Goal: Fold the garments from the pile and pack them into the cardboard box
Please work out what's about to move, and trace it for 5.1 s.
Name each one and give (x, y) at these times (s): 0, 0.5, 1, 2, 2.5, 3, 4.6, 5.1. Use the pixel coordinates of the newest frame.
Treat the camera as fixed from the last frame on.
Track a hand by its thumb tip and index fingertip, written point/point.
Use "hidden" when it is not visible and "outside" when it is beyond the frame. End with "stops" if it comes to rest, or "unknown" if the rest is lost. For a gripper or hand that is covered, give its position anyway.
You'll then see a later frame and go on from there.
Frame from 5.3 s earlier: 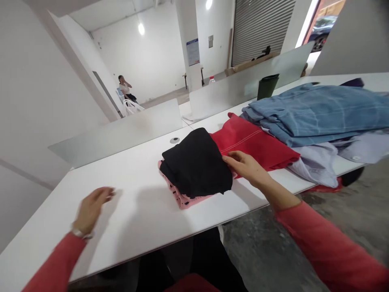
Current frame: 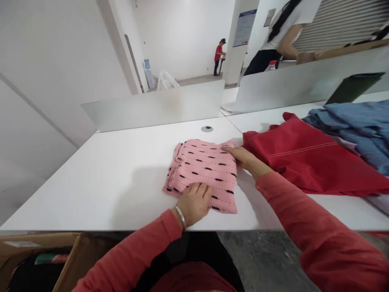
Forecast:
pink garment with black dashes: (204, 172) (159, 164) outside outside hidden hidden outside outside
red garment with white stitching: (307, 158) (307, 158) (307, 158) (307, 158) (307, 158) (291, 153) (189, 177) (150, 168)
left hand: (212, 206)/(213, 189) (140, 191)/(146, 177) outside outside unknown

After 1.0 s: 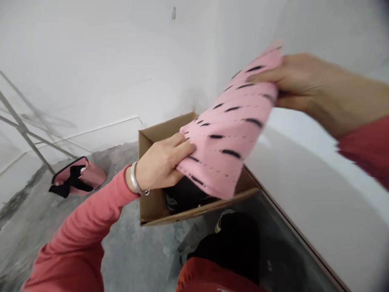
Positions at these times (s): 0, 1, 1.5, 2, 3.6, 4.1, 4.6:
pink garment with black dashes: (231, 130) (201, 167) hidden hidden (196, 172) stops
left hand: (188, 165)/(195, 156) (192, 186)/(192, 174) unknown
right hand: (272, 63)/(250, 83) (379, 176)/(373, 164) unknown

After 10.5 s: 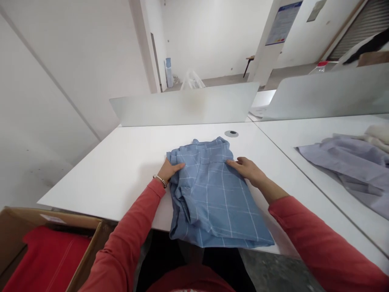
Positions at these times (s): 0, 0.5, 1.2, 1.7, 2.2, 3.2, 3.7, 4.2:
blue checked shirt: (210, 193) (212, 196) (196, 183) (208, 181) (225, 194) (238, 198) (250, 213) (261, 233)
left hand: (184, 164)/(178, 153) (182, 172)/(176, 157) (167, 174)/(166, 155) unknown
right hand: (226, 162)/(234, 160) (229, 166)/(230, 161) (215, 162)/(218, 156) (212, 162)/(215, 167) (348, 192)/(355, 183) unknown

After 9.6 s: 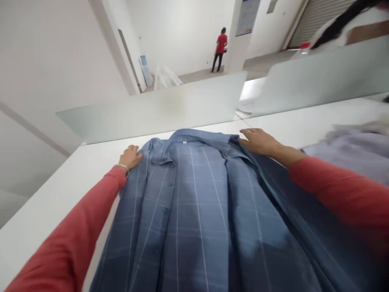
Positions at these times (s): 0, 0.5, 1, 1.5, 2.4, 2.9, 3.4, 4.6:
blue checked shirt: (204, 215) (216, 229) (230, 199) (226, 221) (208, 262) (198, 264) (208, 250) (197, 223)
left hand: (142, 154)/(140, 149) (235, 165)/(227, 154) (225, 132)/(217, 130) (188, 157)/(184, 148) (108, 215)/(105, 217) (71, 203)/(72, 196) (126, 207)/(131, 204) (147, 198)/(147, 188)
right hand: (239, 140)/(239, 134) (252, 159)/(258, 152) (252, 130)/(253, 131) unknown

